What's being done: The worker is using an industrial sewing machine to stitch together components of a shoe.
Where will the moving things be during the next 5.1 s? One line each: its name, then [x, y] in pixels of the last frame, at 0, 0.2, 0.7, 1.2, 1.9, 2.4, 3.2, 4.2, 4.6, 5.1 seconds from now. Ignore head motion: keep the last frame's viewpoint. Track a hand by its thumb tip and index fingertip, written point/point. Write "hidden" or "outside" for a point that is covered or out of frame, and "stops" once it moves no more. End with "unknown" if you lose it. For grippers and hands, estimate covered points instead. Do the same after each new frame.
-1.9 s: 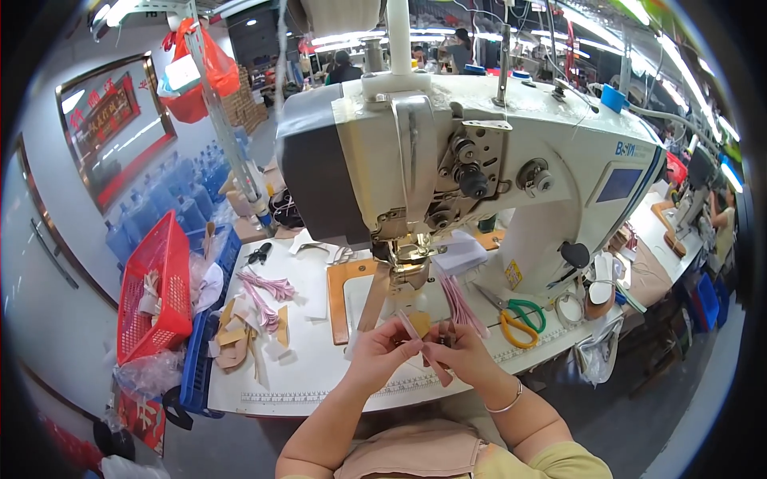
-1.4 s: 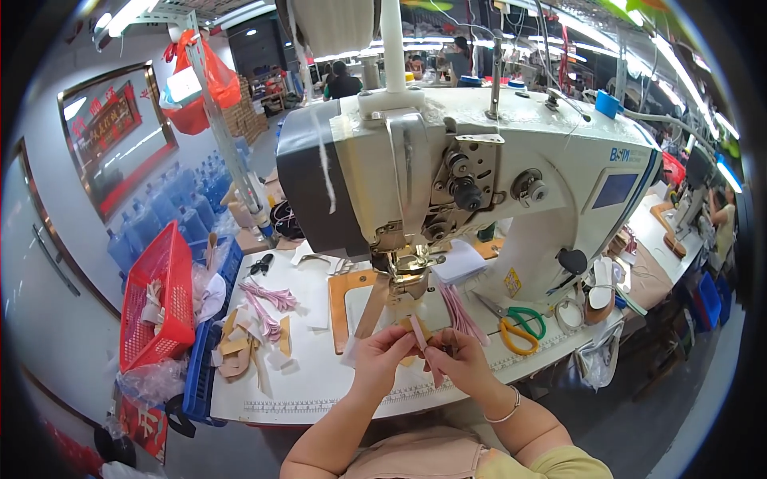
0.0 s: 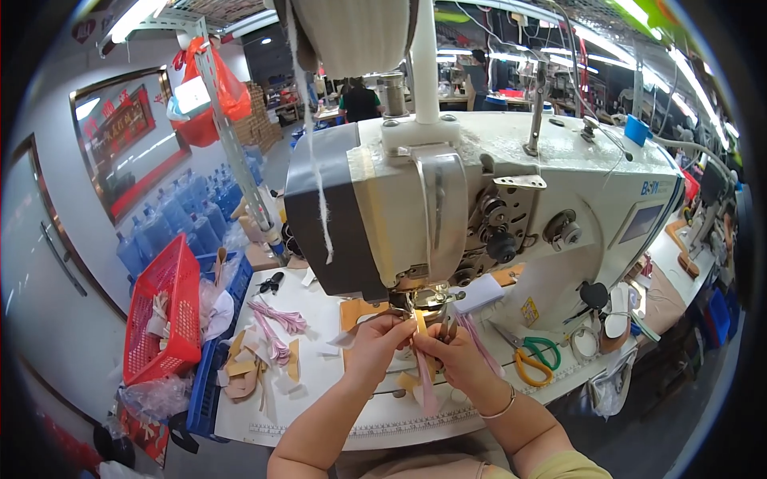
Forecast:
pink fabric strip: [424, 363] [424, 365] [418, 353] [418, 348] [350, 354] hidden hidden hidden hidden hidden
small thread snips: [448, 328] [449, 326] [449, 382] [460, 311] hidden hidden hidden hidden hidden hidden
metal swing-away sewing guide: [433, 298] [433, 298] [433, 298] [433, 298] [463, 305] [464, 315] [464, 315] hidden hidden hidden
left hand: [410, 321]/[412, 333] [411, 321]/[412, 332] [416, 365]/[422, 366] [407, 328]/[413, 334] [362, 357]/[345, 339] [360, 358]/[350, 341] [342, 387]/[316, 369] [362, 414]/[332, 414] [393, 431]/[364, 430] [393, 429]/[364, 428]
right hand: [418, 337]/[423, 346] [420, 334]/[422, 344] [429, 380]/[423, 388] [469, 288]/[456, 291] [488, 316]/[493, 300] [517, 373]/[527, 359] [508, 382]/[511, 376] unknown

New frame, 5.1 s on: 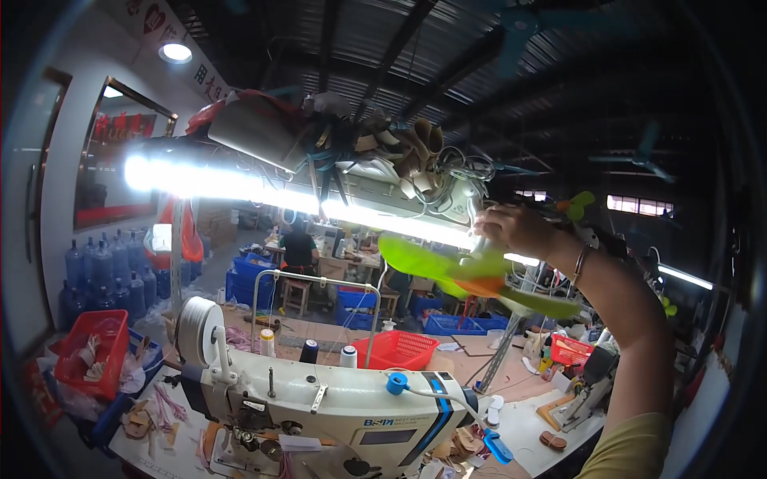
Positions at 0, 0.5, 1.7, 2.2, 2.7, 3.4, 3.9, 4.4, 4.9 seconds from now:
clip fan with green blades: [482, 271] [477, 268] [492, 276] [492, 276] [492, 276] [492, 276] [493, 275] [488, 284] [475, 293]
left hand: outside outside outside outside [293, 473]/[307, 456] [409, 230]/[434, 205] [420, 201]/[413, 203] [426, 196]/[416, 199] [420, 199]/[414, 202]
right hand: [489, 235]/[480, 231] [489, 238]/[478, 228] [579, 229]/[574, 198] [562, 276]/[564, 253] [593, 213]/[592, 204] [479, 159]/[471, 167] [476, 159]/[460, 172] [469, 157]/[466, 167] [476, 158]/[471, 162]

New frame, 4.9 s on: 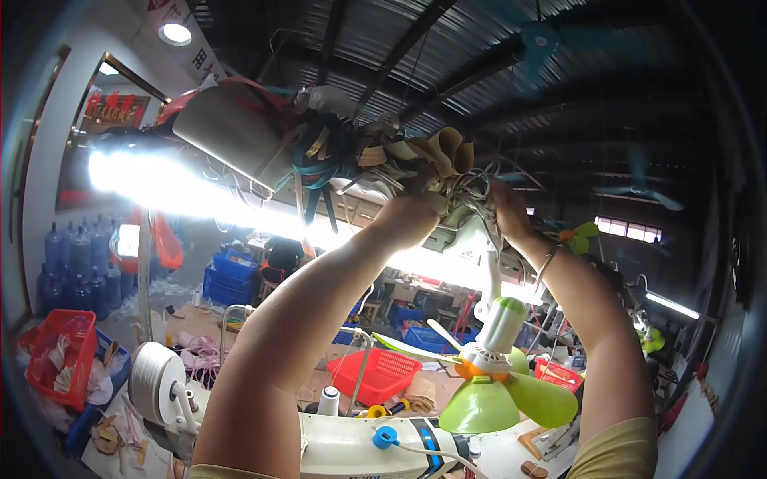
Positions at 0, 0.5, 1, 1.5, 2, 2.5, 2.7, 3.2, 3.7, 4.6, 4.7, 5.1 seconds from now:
clip fan with green blades: [489, 353] [515, 337] [518, 345] [487, 336] [483, 338] [481, 338] [476, 340] [509, 330] [501, 333] stops
left hand: [428, 228]/[420, 229] [444, 217]/[446, 212] [439, 228]/[445, 209] [435, 219]/[432, 210] [445, 223]/[452, 181] [453, 242]/[447, 205] [443, 237]/[444, 206] [454, 240]/[441, 213] [449, 245]/[442, 217] [444, 241]/[440, 221] [442, 240]/[438, 220] [442, 240]/[446, 217]
right hand: [496, 185]/[488, 188] [519, 173]/[513, 182] [503, 185]/[501, 186] [476, 186]/[477, 184] [477, 173]/[466, 185] [514, 264]/[518, 231] [497, 323]/[475, 338] [502, 318]/[500, 306] [509, 322]/[497, 301] [474, 246]/[475, 235] stops

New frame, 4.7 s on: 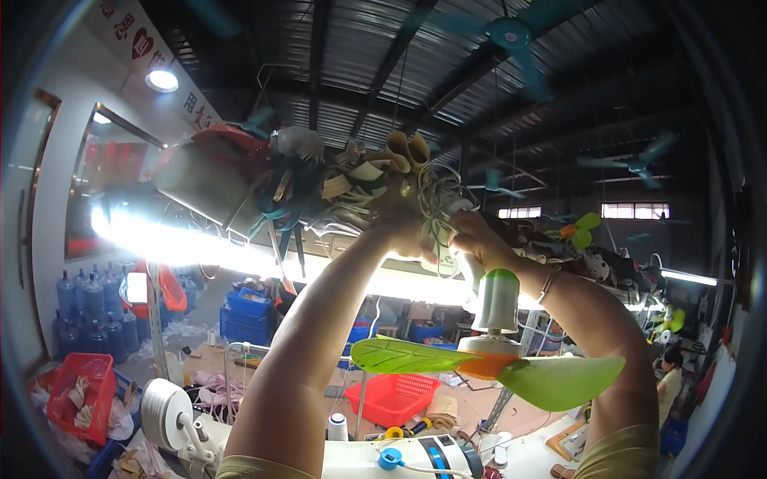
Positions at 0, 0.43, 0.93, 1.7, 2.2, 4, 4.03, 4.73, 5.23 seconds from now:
clip fan with green blades: [490, 346] [487, 344] [468, 338] [492, 350] stops
left hand: [428, 259]/[423, 240] [427, 259]/[430, 236] [420, 262]/[404, 243] [351, 281]/[387, 248] outside outside outside unknown
right hand: [455, 263]/[456, 250] [450, 261]/[458, 250] [575, 296]/[573, 290] [583, 311]/[585, 304] [560, 317]/[567, 295] outside outside outside outside

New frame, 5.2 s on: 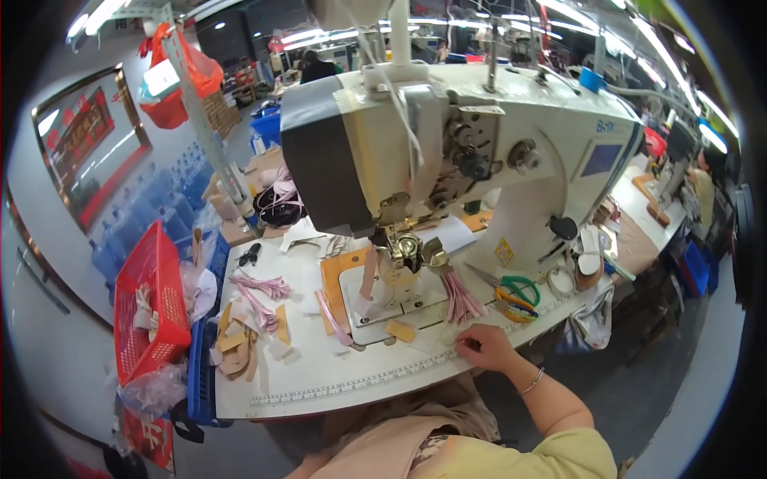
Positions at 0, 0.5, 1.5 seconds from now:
left hand: outside/[343, 473] [400, 399]/[411, 379] [389, 376]/[386, 367]
right hand: [461, 349]/[462, 341] [440, 281]/[435, 279] [401, 341]/[399, 321]

